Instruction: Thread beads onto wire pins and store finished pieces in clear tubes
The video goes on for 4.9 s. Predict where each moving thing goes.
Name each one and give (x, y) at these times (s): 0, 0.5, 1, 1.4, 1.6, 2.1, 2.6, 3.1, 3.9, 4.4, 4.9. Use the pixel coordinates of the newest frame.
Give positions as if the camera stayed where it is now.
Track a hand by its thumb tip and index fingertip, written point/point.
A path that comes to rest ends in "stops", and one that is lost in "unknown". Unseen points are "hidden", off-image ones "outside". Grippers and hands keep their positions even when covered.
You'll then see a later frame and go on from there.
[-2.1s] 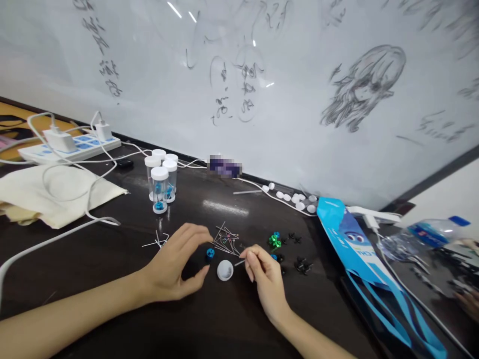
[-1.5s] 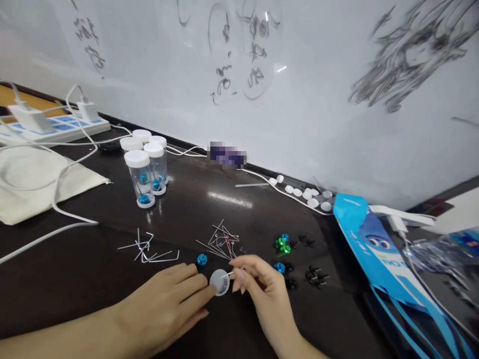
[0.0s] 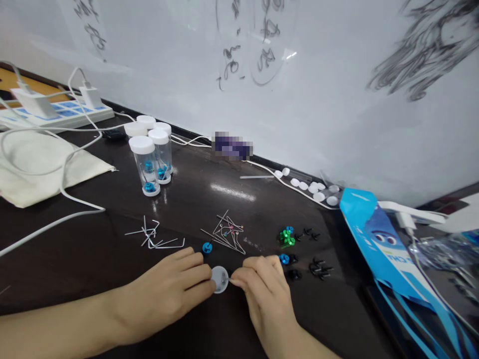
left hand: (211, 284)/(216, 292) (210, 286)/(220, 291) (209, 285)/(219, 290) (211, 287)/(217, 292) (213, 285)/(216, 288) (214, 293)/(221, 274) (213, 290)/(219, 273) (212, 293)/(217, 277) stops
right hand: (242, 273)/(232, 285) (240, 275)/(229, 286) (241, 277)/(228, 284) (237, 273)/(227, 281) (238, 268)/(231, 278) (235, 276)/(228, 284) (234, 279)/(226, 284) stops

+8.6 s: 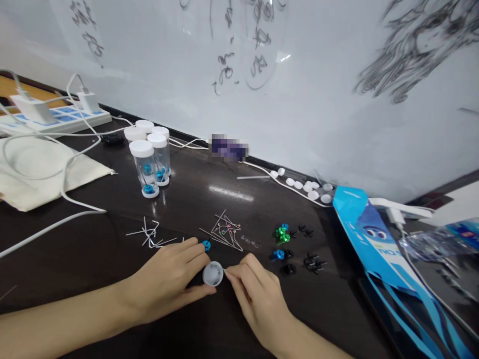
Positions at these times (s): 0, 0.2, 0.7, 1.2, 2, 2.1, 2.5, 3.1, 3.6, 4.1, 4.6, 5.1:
L-shaped metal pin: (225, 269) (225, 269) (225, 269) (223, 272) (229, 258) (230, 256) (234, 250) (234, 251) (222, 250) (220, 253) (219, 254) (218, 258)
left hand: (213, 284)/(207, 274) (215, 283)/(209, 274) (213, 285)/(206, 274) (214, 287)/(210, 276) (216, 297)/(211, 265) (205, 254)/(209, 252) (205, 251)/(217, 242) (212, 253)/(215, 245) (209, 251)/(210, 245) (210, 259)/(206, 255) (213, 261)/(203, 260) (210, 265)/(207, 261)
right hand: (233, 275)/(225, 280) (232, 276)/(224, 281) (232, 275)/(224, 279) (230, 278)/(225, 283) (238, 255)/(242, 267) (239, 254)/(241, 263) (242, 249)/(240, 258) (245, 255)/(244, 265) (235, 250)/(234, 259) (233, 256)/(228, 263) (231, 259)/(227, 264) (228, 269)/(225, 267)

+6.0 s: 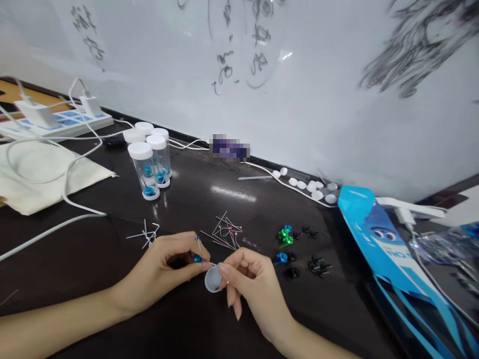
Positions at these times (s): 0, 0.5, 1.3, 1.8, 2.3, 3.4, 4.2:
blue bead with wire stem: (198, 259) (198, 251) (200, 253) (200, 251) (200, 247) (201, 252) (202, 256)
L-shaped metal pin: (215, 265) (216, 259) (219, 260) (220, 259) (217, 255) (218, 258) (219, 263)
left hand: (209, 264)/(207, 270) (212, 256)/(207, 261) (215, 257)/(209, 263) (216, 255)/(209, 262) (216, 252)/(208, 258) (216, 258)/(211, 259) (218, 263)/(211, 266)
right hand: (220, 262)/(220, 275) (231, 271)/(218, 263) (227, 257)/(219, 258) (231, 255)/(223, 265) (232, 260)/(219, 259) (228, 263)/(219, 259) (229, 270)/(218, 259)

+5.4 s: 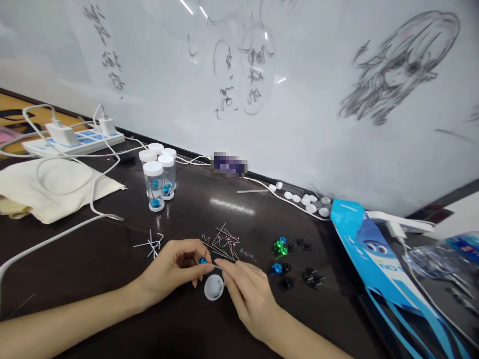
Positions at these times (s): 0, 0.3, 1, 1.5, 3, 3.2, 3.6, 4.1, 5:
blue bead with wire stem: (203, 260) (202, 258) (205, 261) (202, 258) (209, 258) (208, 252) (209, 250) (208, 252) (205, 253)
L-shaped metal pin: (217, 265) (217, 264) (218, 265) (217, 261) (219, 269) (219, 269) (222, 265) (226, 264) (222, 275)
left hand: (217, 268)/(211, 269) (217, 263)/(210, 266) (217, 272)/(213, 268) (216, 263)/(210, 264) (215, 272)/(212, 262) (216, 261)/(217, 256) (213, 247)/(223, 244) (215, 258)/(213, 248) (213, 264)/(208, 254)
right hand: (229, 276)/(216, 261) (229, 274)/(219, 263) (230, 271)/(218, 263) (225, 277)/(216, 262) (234, 271)/(223, 264) (239, 268)/(228, 267) (245, 260)/(236, 271) (238, 254)/(228, 251) (239, 255)/(226, 256)

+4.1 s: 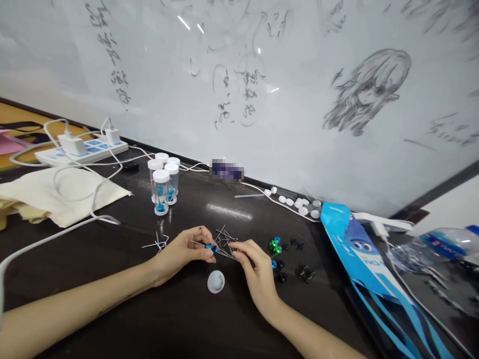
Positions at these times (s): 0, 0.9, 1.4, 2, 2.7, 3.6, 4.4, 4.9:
left hand: (217, 253)/(215, 245) (216, 258)/(211, 250) (216, 261)/(218, 252) (217, 260)/(217, 248) (217, 264)/(223, 252) (216, 249)/(219, 248) (219, 256)/(216, 252) (213, 238)/(211, 239)
right hand: (237, 251)/(228, 248) (238, 252)/(226, 252) (237, 254)/(225, 256) (227, 262)/(223, 258) (229, 258)/(229, 264) (242, 243)/(234, 242) (230, 259)/(226, 255) (230, 261)/(230, 264)

